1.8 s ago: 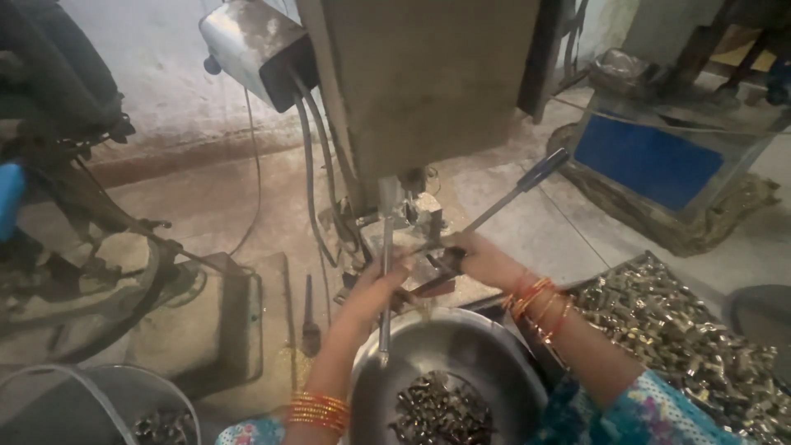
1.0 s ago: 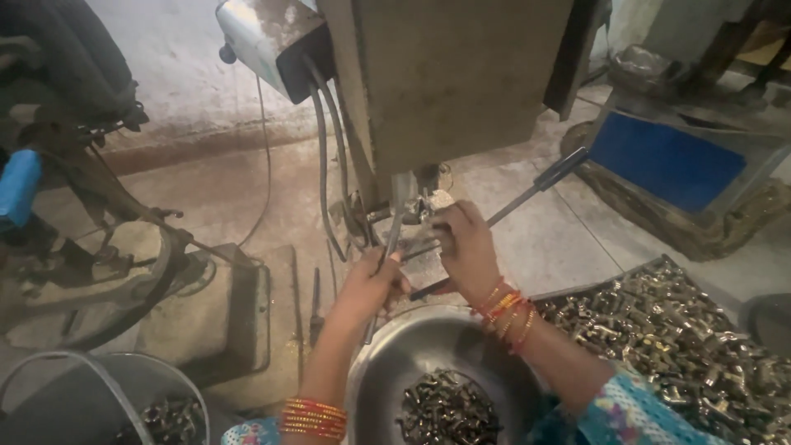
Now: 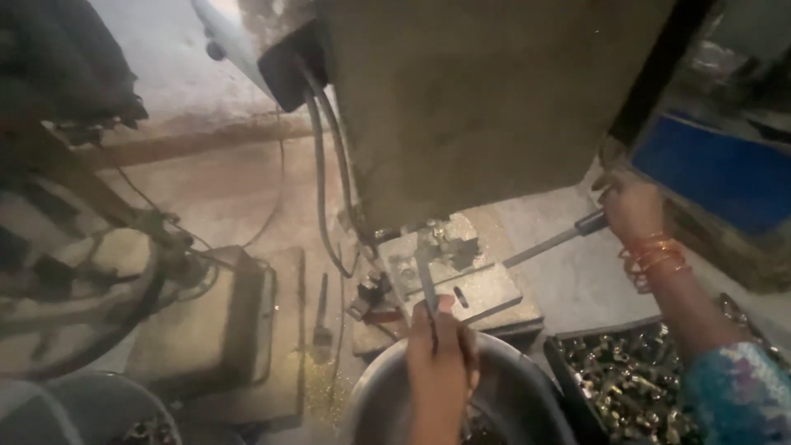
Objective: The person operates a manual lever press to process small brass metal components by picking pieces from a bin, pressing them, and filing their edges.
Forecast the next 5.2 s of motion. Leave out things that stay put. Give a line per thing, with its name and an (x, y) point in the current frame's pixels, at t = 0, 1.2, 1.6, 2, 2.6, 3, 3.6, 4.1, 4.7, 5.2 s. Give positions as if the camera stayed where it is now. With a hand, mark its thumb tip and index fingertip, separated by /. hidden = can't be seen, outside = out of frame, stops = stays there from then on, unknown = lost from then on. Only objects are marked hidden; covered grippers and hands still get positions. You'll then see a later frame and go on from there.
slim steel clamp handle: (433, 304) (402, 303) (402, 303) (405, 301) (405, 305) (406, 306) (413, 309) (439, 321) (430, 298) (413, 301)
small brass piece: hidden hidden hidden (640, 319) (488, 265) (490, 271) (447, 234) stops
left hand: (446, 309)/(459, 321) (413, 306)/(421, 321) (414, 309)/(421, 310) (417, 308)/(423, 307) (418, 308)/(425, 306) (418, 309)/(424, 308) (427, 308)/(436, 324) (448, 314)/(459, 332) (443, 313)/(454, 298) (423, 309)/(431, 309)
right hand: (611, 194)/(599, 185) (665, 394)/(665, 366) (683, 399)/(675, 380) (649, 341)/(639, 333) (513, 302)/(487, 283) (494, 305)/(489, 288) (456, 274)/(449, 256) (598, 173)/(598, 151) (603, 220)/(599, 210) (638, 208)/(637, 183)

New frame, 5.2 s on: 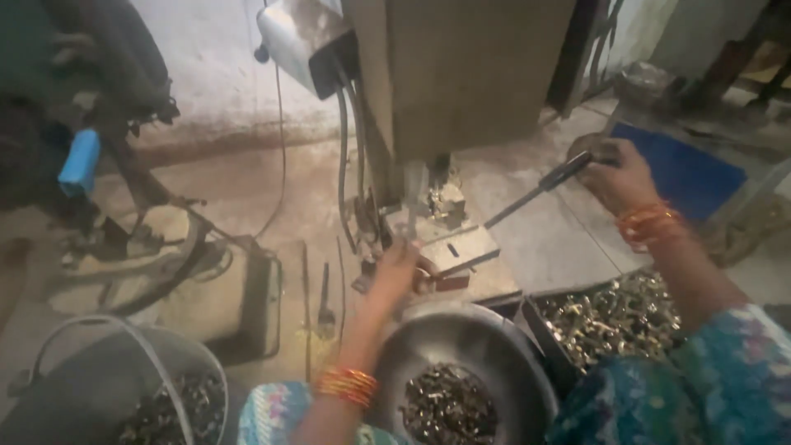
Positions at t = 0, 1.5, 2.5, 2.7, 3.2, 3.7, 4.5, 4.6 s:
slim steel clamp handle: (409, 240) (406, 239) (405, 243) (405, 243) (422, 251) (427, 248) (426, 242) (422, 242)
small brass piece: hidden (598, 277) (455, 232) (450, 234) (434, 198) (434, 189) stops
left hand: (417, 244)/(423, 248) (415, 242)/(419, 248) (413, 245)/(418, 246) (413, 245)/(418, 248) (432, 252)/(446, 269) (437, 247)/(447, 252) (436, 241)/(452, 264) (433, 248)/(442, 264)
right hand: (584, 169)/(584, 151) (609, 275)/(600, 263) (463, 254)/(455, 240) (453, 254)/(449, 235) (444, 217)/(442, 206) (562, 162)/(565, 154) (574, 150)/(578, 143) (585, 151)/(590, 140)

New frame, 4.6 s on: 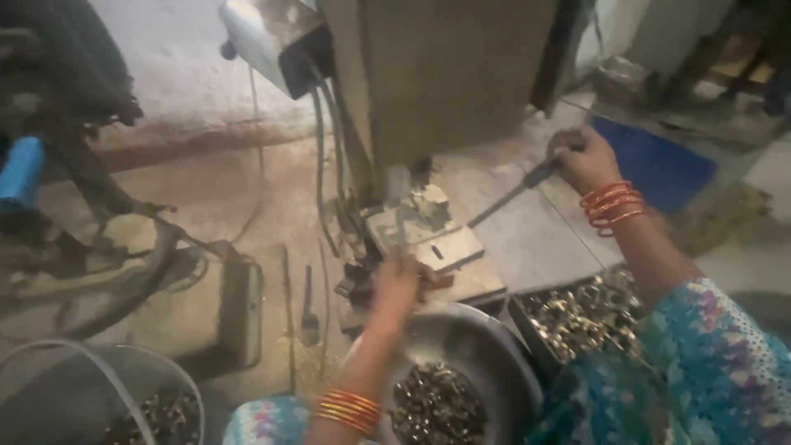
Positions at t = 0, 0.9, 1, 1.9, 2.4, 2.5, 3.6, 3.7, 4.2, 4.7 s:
long press lever with dark grip: (520, 187) (519, 196) (519, 196) (519, 196) (519, 196) (519, 196) (517, 204) (522, 207) (513, 194) (520, 196)
slim steel clamp handle: (403, 250) (384, 264) (385, 261) (385, 261) (378, 259) (378, 257) (410, 252) (409, 245) (408, 248) (383, 254)
small brass piece: hidden hidden (555, 277) (448, 235) (424, 233) (417, 227) (412, 198) stops
left hand: (414, 256)/(424, 271) (395, 264)/(403, 271) (394, 265)/(403, 261) (396, 263)/(401, 259) (387, 260)/(392, 267) (386, 260)/(392, 266) (420, 254)/(433, 255) (417, 249)/(425, 243) (417, 246)/(428, 259) (393, 253)/(397, 261)
right hand: (559, 151)/(563, 140) (559, 296)/(558, 290) (549, 291)/(543, 283) (456, 250)/(455, 232) (439, 242)/(431, 228) (434, 243)/(427, 227) (550, 166)/(540, 173) (557, 174)/(542, 179) (541, 159)/(543, 154) (583, 310)/(577, 303)

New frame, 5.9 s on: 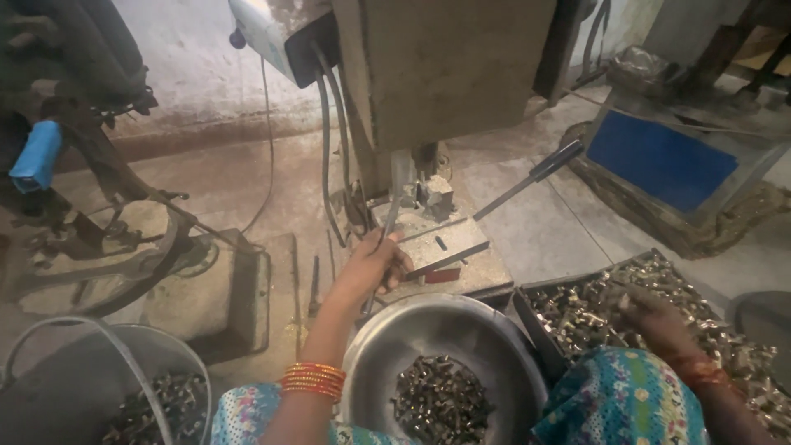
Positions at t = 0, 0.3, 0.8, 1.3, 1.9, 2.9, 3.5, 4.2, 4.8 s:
slim steel clamp handle: (387, 232) (389, 232) (389, 232) (393, 231) (419, 240) (417, 235) (392, 241) stops
small brass piece: (622, 302) (600, 231) (469, 225) (424, 189) (421, 182) (421, 182) hidden hidden hidden
left hand: (398, 234)/(403, 251) (399, 235)/(403, 240) (395, 235)/(401, 239) (402, 236)/(409, 237) (428, 236)/(437, 247) (424, 237)/(432, 244) (399, 244)/(409, 245) stops
right hand: (618, 313)/(612, 305) (595, 237)/(589, 227) (454, 225)/(458, 215) (436, 203)/(440, 187) (530, 136)/(538, 106) (550, 160)/(563, 162) (553, 223)/(547, 207) (595, 307)/(589, 301) (581, 289)/(580, 288)

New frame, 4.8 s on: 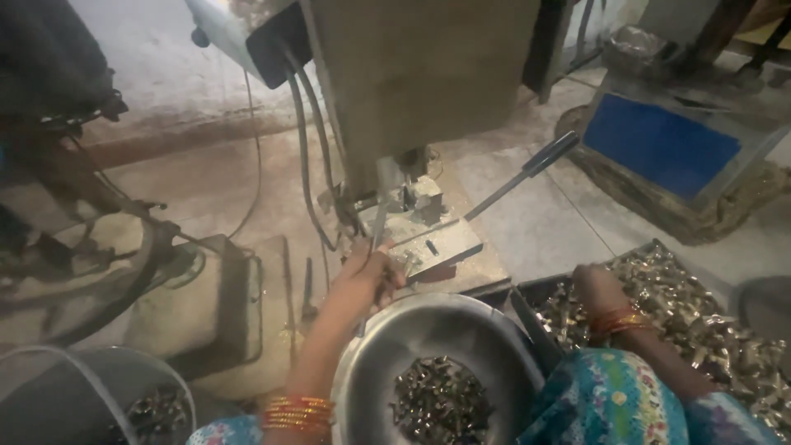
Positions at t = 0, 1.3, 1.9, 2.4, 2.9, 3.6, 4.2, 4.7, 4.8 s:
long press lever with dark grip: (522, 176) (522, 176) (520, 201) (523, 174) stops
slim steel clamp handle: (376, 242) (409, 250) (398, 240) (400, 240) (378, 241) (381, 242) (380, 239) stops
left hand: (383, 247)/(391, 247) (419, 248)/(431, 264) (405, 240)/(410, 236) (409, 245)/(425, 260) (388, 248)/(396, 248) (389, 249)/(400, 246) (388, 244)/(397, 240) stops
right hand: (576, 280)/(575, 280) (507, 133)/(507, 110) (552, 160)/(540, 160) (563, 133)/(562, 123) (578, 282)/(568, 276) (566, 294)/(564, 290) (479, 222)/(449, 209) (461, 225)/(455, 210) (458, 224)/(455, 210)

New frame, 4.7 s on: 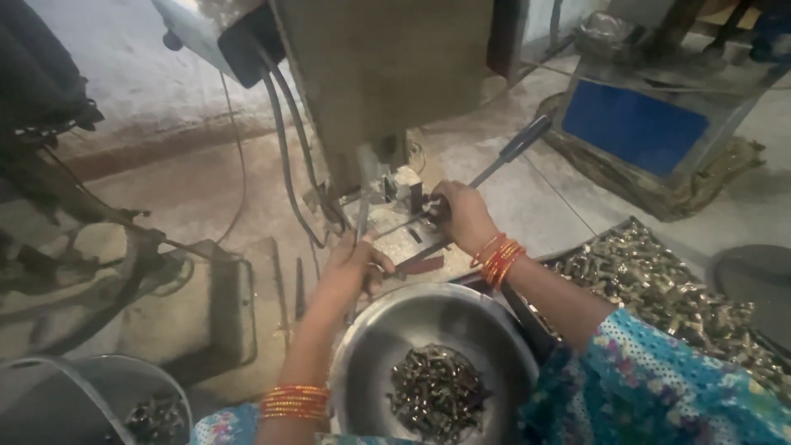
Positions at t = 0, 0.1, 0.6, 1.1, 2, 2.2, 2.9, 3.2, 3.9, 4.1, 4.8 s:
long press lever with dark grip: (498, 162) (498, 162) (498, 162) (498, 162) (492, 174) (500, 183) (492, 166) stops
slim steel clamp handle: (361, 235) (356, 233) (355, 235) (376, 241) (374, 231) (374, 230) (355, 231) stops
small brass piece: (433, 208) (428, 207) (390, 209) (381, 187) (373, 173) (373, 173) hidden hidden hidden hidden hidden
small brass piece: hidden hidden hidden hidden hidden hidden hidden hidden hidden (524, 228) (435, 218)
left hand: (368, 238)/(376, 237) (367, 238)/(375, 238) (364, 234)/(373, 241) (387, 240)/(397, 249) (385, 235)/(398, 244) (384, 235)/(394, 229) (365, 233)/(372, 234) stops
right hand: (440, 214)/(434, 200) (438, 213)/(434, 201) (396, 216)/(391, 201) (389, 206)/(386, 192) (519, 143)/(517, 139) (528, 155)/(524, 158) (557, 150)/(570, 136) (583, 308)/(579, 284) (585, 264)/(582, 260) (518, 220)/(518, 214) (441, 221)/(436, 205)

